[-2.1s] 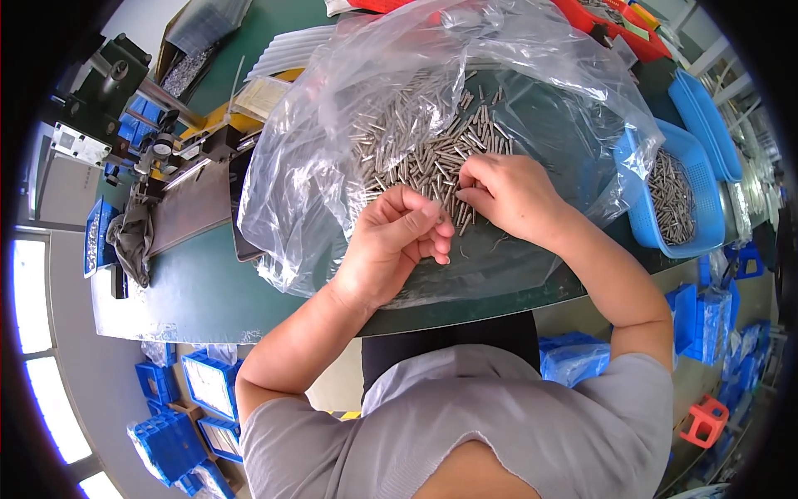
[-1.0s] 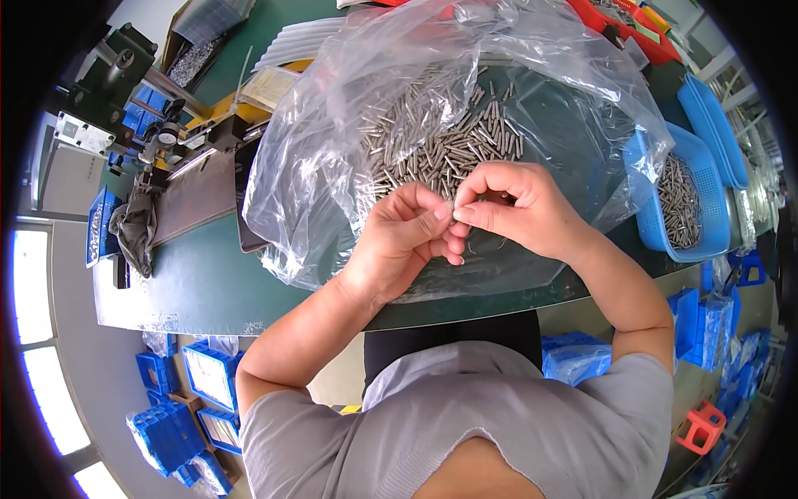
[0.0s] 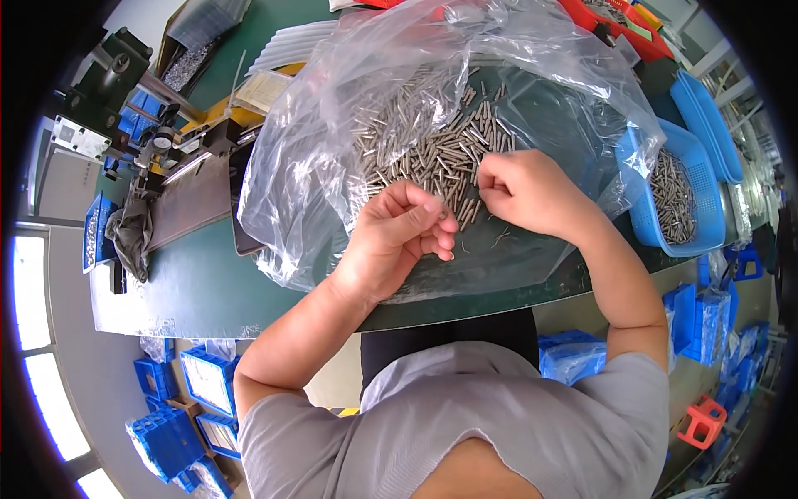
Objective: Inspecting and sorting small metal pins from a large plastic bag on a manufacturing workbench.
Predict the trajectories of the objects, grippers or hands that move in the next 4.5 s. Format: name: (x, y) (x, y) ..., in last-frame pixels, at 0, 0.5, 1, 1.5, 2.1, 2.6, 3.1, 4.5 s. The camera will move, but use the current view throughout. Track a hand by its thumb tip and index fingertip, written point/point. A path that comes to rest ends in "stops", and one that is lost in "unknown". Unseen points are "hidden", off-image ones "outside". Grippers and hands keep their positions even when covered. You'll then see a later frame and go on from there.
small metal pin: hidden hidden hidden hidden (467, 196) (452, 213) hidden hidden
right hand: (488, 192)/(492, 186) (472, 194)/(470, 194) (466, 192)/(465, 197) (498, 214)/(491, 206) (480, 185)/(487, 188) (465, 206)/(473, 203) (505, 139)/(502, 152) (460, 204)/(465, 206)

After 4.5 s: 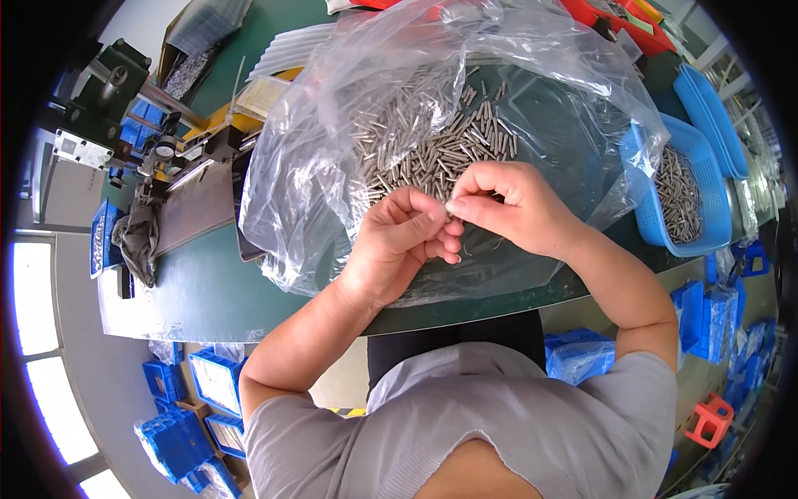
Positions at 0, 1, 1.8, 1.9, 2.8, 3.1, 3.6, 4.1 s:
small metal pin: hidden (464, 194) (447, 210) (448, 209) hidden hidden hidden hidden
small metal pin: hidden hidden hidden hidden (464, 201) (453, 210) (450, 219) hidden
left hand: (435, 208)/(437, 214) (425, 200)/(430, 210) (434, 206)/(437, 214) (434, 206)/(435, 212) (428, 203)/(431, 211) (431, 206)/(434, 214) (435, 211)/(438, 216) (413, 207)/(414, 215)
right hand: (460, 206)/(465, 208) (479, 188)/(485, 190) (454, 212)/(458, 213) (457, 198)/(460, 202) (479, 192)/(481, 191) (470, 198)/(475, 195) (464, 218)/(473, 213) (499, 163)/(503, 161)

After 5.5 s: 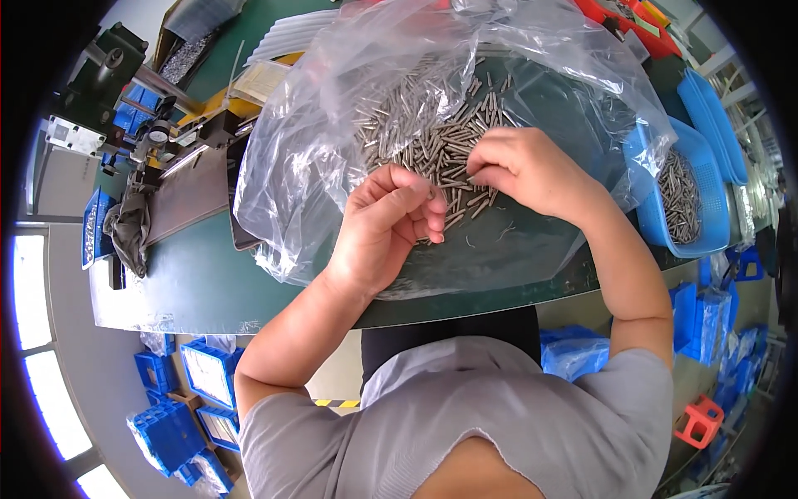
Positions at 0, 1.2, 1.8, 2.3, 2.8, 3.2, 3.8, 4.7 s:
right hand: (482, 174)/(480, 166) (480, 134)/(477, 147) (465, 183)/(467, 172) (464, 183)/(479, 181) (448, 189)/(456, 189) (484, 143)/(480, 148) (475, 179)/(477, 169) (472, 190)/(475, 188)

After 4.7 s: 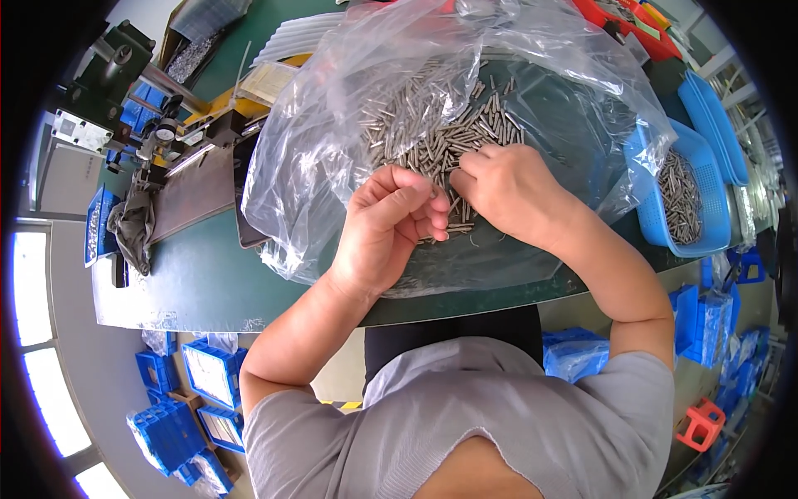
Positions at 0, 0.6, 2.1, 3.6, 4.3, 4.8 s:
small metal ring gauge: (434, 191) (445, 195) (430, 182) (445, 193) (440, 187) (421, 179)
left hand: (418, 182)/(424, 188) (429, 187)/(438, 192) (413, 176)/(418, 180) (435, 187)/(436, 191) (427, 183)/(433, 187) (405, 172)/(412, 176)
right hand: (476, 190)/(478, 188) (453, 170)/(445, 168) (496, 124)/(496, 138) (472, 184)/(472, 186) (455, 182)/(455, 188) (467, 180)/(464, 177)

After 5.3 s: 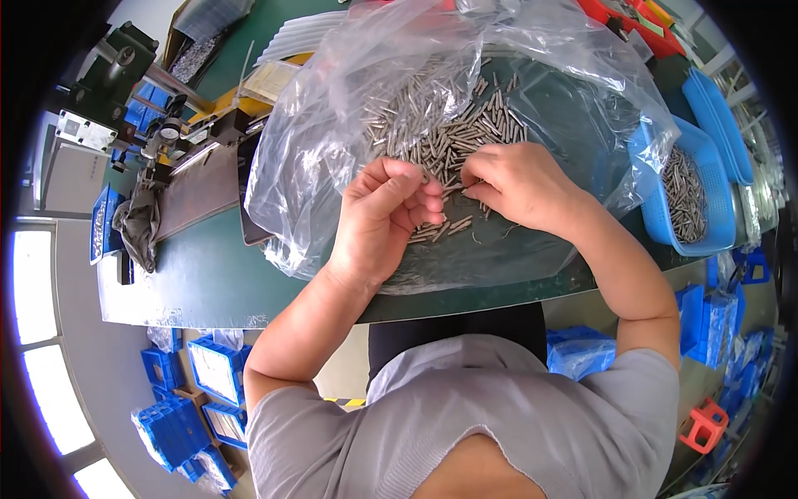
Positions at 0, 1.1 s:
small metal ring gauge: (425, 177) (441, 186)
left hand: (408, 170)/(414, 175) (427, 180)/(433, 185)
right hand: (475, 196)/(475, 184) (462, 182)/(465, 179)

